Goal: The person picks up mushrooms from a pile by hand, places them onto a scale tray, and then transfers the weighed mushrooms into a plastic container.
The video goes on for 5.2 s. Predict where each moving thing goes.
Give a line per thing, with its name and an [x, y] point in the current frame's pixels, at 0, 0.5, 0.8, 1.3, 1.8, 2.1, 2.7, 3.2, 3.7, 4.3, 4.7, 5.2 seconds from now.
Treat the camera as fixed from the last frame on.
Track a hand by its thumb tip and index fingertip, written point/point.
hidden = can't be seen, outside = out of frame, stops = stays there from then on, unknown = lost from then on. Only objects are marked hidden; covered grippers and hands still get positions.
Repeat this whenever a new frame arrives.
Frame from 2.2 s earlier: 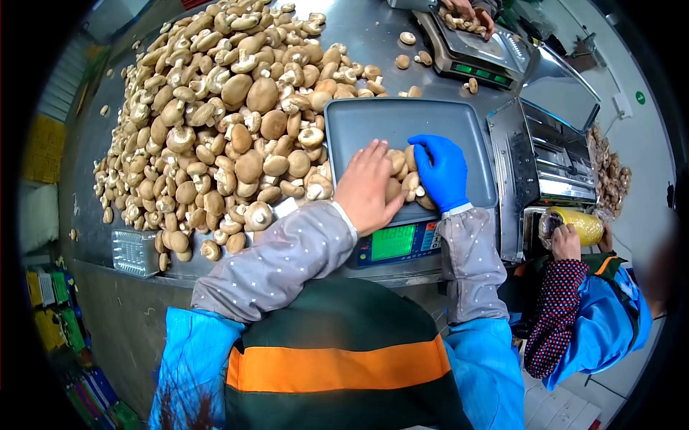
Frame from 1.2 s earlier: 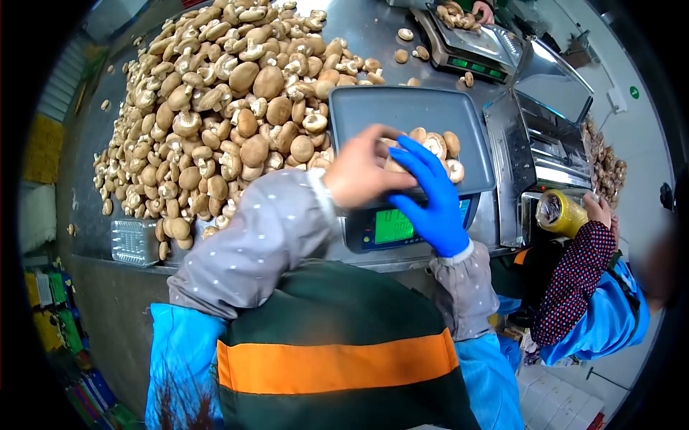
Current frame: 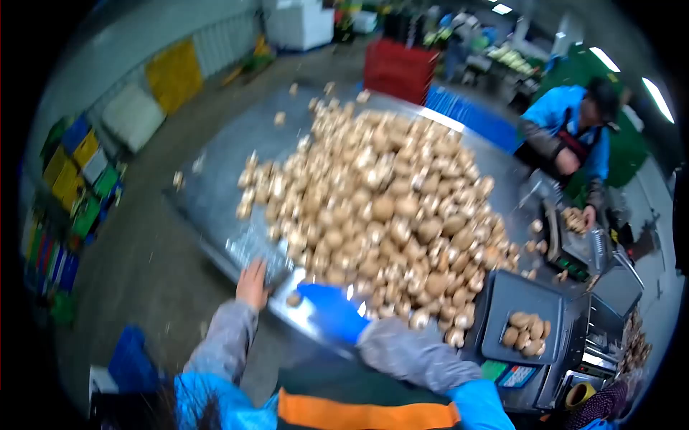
clear plastic mushroom tray: hidden [246, 245] [246, 245] [246, 252] [267, 261] [367, 308] [427, 356] [416, 354] [401, 348] [392, 335] [410, 335] [429, 323]
left hand: [269, 291]/[265, 262] [254, 289]/[248, 261] [254, 289]/[243, 258] [246, 285]/[228, 265] [258, 283]/[261, 273] [343, 304]/[338, 283] [355, 325]/[349, 289] [348, 337]/[357, 299] [365, 343]/[364, 305] [377, 347]/[374, 312] [401, 348]/[408, 327] [420, 296]/[420, 280]
right hand: [313, 311]/[301, 291] [264, 276]/[264, 275] [263, 269]/[262, 266] [271, 271]/[268, 269] [284, 303]/[288, 272] [396, 316]/[395, 304] [440, 363]/[445, 352] [435, 351]/[433, 346] [420, 344]/[417, 337] [404, 336]/[400, 332] [413, 343]/[407, 340] [444, 329]/[436, 325]

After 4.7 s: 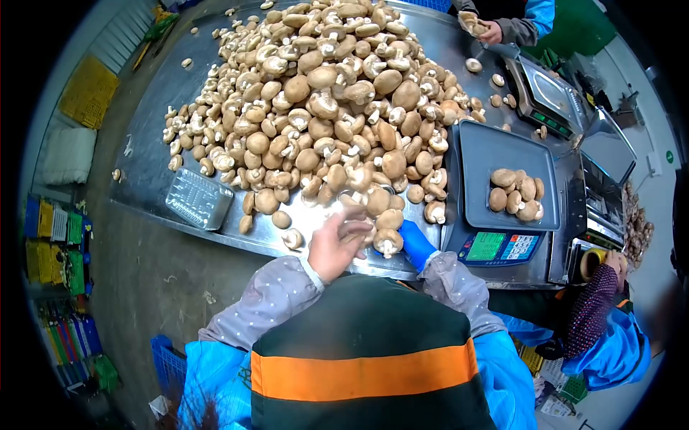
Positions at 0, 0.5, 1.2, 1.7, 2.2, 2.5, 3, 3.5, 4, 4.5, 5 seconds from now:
clear plastic mushroom tray: [379, 220] [389, 200] [365, 217] [361, 221] [334, 215] [323, 215] [336, 225] [337, 226] [339, 226] [333, 222] [342, 225]
brown mushroom: hidden hidden hidden hidden hidden hidden [362, 229] [368, 237] [371, 237] [366, 229] [376, 235]
tan mushroom: hidden hidden hidden hidden hidden hidden hidden hidden [382, 213] [334, 221] [346, 226]
brown mushroom: hidden hidden [406, 239] [406, 239] [406, 239] [406, 239] [406, 239] [406, 239] [415, 249] [420, 254] [399, 205]
left hand: [363, 239]/[363, 211] [352, 166]/[348, 147] [333, 200]/[345, 186] [328, 205]/[339, 191] [292, 206]/[304, 193] [282, 207]/[294, 193] [298, 210]/[310, 198] [300, 211]/[314, 199] [308, 209]/[320, 196] [297, 208]/[309, 195] [307, 207]/[320, 196]
right hand: [384, 230]/[378, 228] [409, 204]/[399, 201] [421, 209]/[416, 175] [399, 199]/[398, 187] [429, 214]/[426, 206] [419, 214]/[422, 214] [384, 241]/[377, 221] [423, 215]/[423, 197] [367, 237]/[368, 185] [426, 252]/[424, 238] [398, 221]/[403, 185]

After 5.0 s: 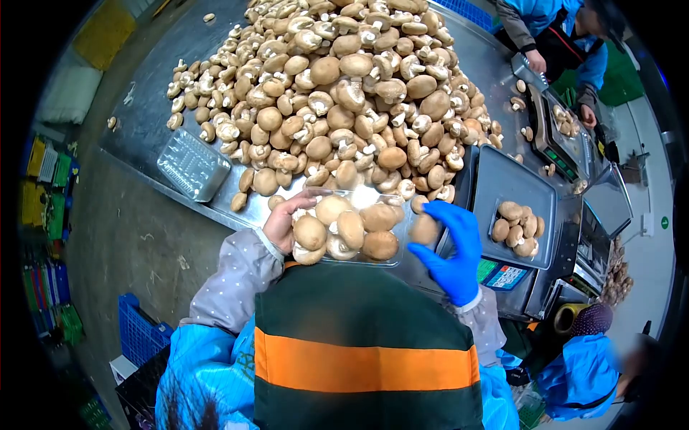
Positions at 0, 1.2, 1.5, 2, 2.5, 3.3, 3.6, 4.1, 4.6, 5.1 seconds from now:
clear plastic mushroom tray: [347, 228] [356, 227] [364, 225] [362, 227] [368, 225] [367, 228] [372, 225] [424, 230] [431, 226] [445, 227]
left hand: [314, 202]/[329, 191] [341, 219]/[318, 183] [366, 246]/[322, 181] [381, 251]/[344, 189] [358, 246]/[340, 191] [345, 205]/[335, 181] [338, 213]/[350, 202] [365, 210]/[383, 204] [385, 209]/[398, 200] [400, 219]/[406, 206]
right hand: [413, 241]/[428, 207] [383, 235]/[410, 192] [379, 231]/[407, 195] [373, 231]/[394, 196] [371, 245]/[400, 197] [400, 233]/[409, 198] [401, 240]/[419, 194] [446, 241]/[474, 200] [546, 264]/[545, 258] [535, 236]/[531, 240]

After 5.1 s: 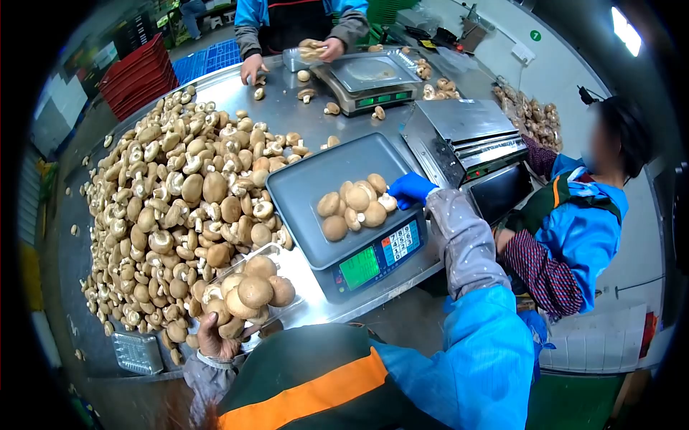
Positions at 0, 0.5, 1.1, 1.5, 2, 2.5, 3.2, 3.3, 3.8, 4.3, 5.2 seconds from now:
clear plastic mushroom tray: [356, 206] [365, 190] [434, 107] [470, 115] [470, 115] [470, 115] [470, 115] [470, 115] hidden hidden hidden
clear plastic mushroom tray: [248, 290] [261, 268] [307, 234] [308, 229] [327, 201] [344, 192] stops
large brown mushroom: hidden hidden hidden hidden hidden hidden [366, 177] [366, 177] [327, 219] [300, 268] [270, 327]
left hand: [213, 313]/[231, 291] [221, 291]/[238, 271] [259, 251]/[277, 238] [261, 243]/[278, 231] [294, 205]/[303, 200] [327, 209]/[295, 201] [307, 200]/[285, 205] [308, 200]/[286, 204] [287, 190]/[314, 199] [293, 306]/[282, 289] [289, 278]/[282, 269]
right hand: [387, 190]/[389, 196] [399, 176]/[392, 178] [449, 142]/[445, 136] [457, 110]/[436, 110] [431, 156]/[427, 147] [390, 177]/[386, 166] [409, 169]/[404, 166] [401, 173]/[401, 162] [348, 212]/[343, 177] [367, 198]/[362, 158] [402, 154]/[400, 144]

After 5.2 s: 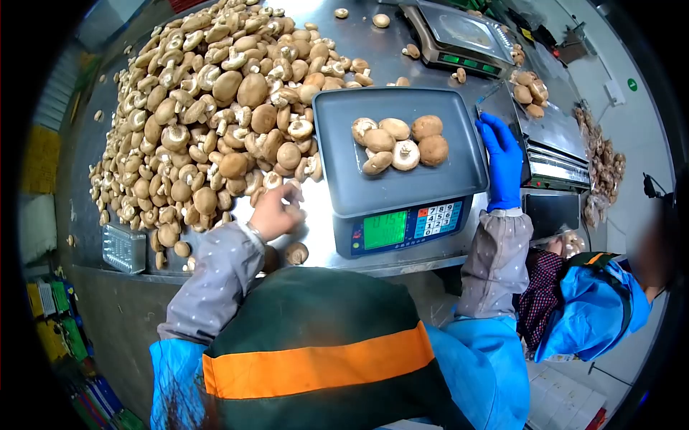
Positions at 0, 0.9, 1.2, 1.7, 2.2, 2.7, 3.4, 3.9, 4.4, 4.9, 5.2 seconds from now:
clear plastic mushroom tray: [399, 143] [399, 143] [399, 143] [399, 143] [399, 143] [399, 143] [444, 107] [513, 87] [583, 78] hidden hidden
small pale mushroom: hidden [293, 187] [293, 187] [293, 187] [337, 165] [422, 128] hidden hidden hidden hidden hidden
left hand: [303, 215]/[300, 201] [259, 213]/[259, 195] [261, 219]/[274, 194] [249, 222]/[247, 197] [251, 221]/[250, 197] [329, 173]/[316, 140] [427, 122]/[403, 103] [508, 97]/[480, 75] [508, 129]/[495, 102] [179, 289]/[177, 282] [179, 344]/[178, 342]
right hand: [483, 126]/[484, 115] [483, 161]/[485, 150] [498, 178]/[498, 164] [331, 234]/[327, 221] [292, 190]/[291, 182] [416, 147]/[425, 112] [475, 106]/[478, 99] [532, 97]/[531, 98] [522, 96]/[533, 81] [144, 290]/[114, 265] [125, 270]/[123, 271]

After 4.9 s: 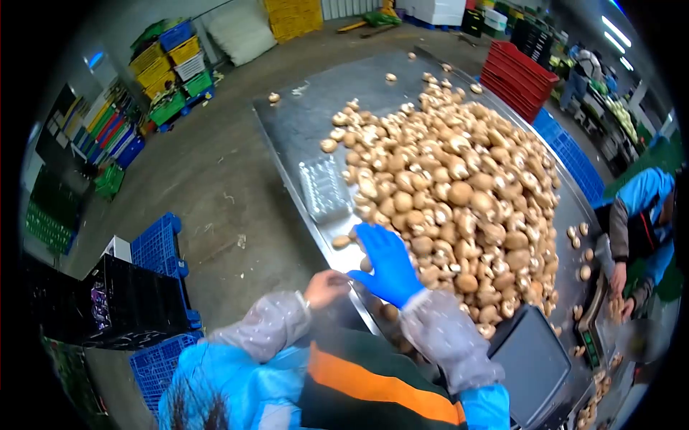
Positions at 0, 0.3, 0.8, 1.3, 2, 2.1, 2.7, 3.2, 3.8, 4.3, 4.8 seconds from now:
clear plastic mushroom tray: [324, 188] [315, 174] [307, 215] [458, 353] [421, 328] [425, 327] [450, 354] [534, 368] [531, 376] stops
round brown mushroom: hidden hidden hidden hidden hidden hidden hidden [559, 369] [568, 362] [564, 374] [537, 390]
handful of mushrooms: hidden hidden hidden hidden [406, 307] [412, 308] [436, 309] [506, 342] [537, 361] [536, 360] [537, 366]
left hand: [348, 287]/[350, 279] [265, 282]/[265, 279] [306, 208]/[319, 205] [335, 253]/[345, 214] [402, 328]/[410, 292] [408, 330]/[416, 294] [423, 340]/[454, 296] [495, 364]/[521, 333] [524, 368]/[547, 353] [510, 376]/[549, 348] [514, 392]/[546, 360]
right hand: [354, 272]/[361, 229] [323, 212]/[318, 207] [312, 246]/[314, 235] [460, 381]/[469, 369] [428, 340]/[431, 334] [431, 336]/[431, 330] [451, 362]/[446, 352] [528, 377]/[521, 372] [538, 375]/[540, 370] [559, 379]/[572, 367] [530, 395]/[550, 382]

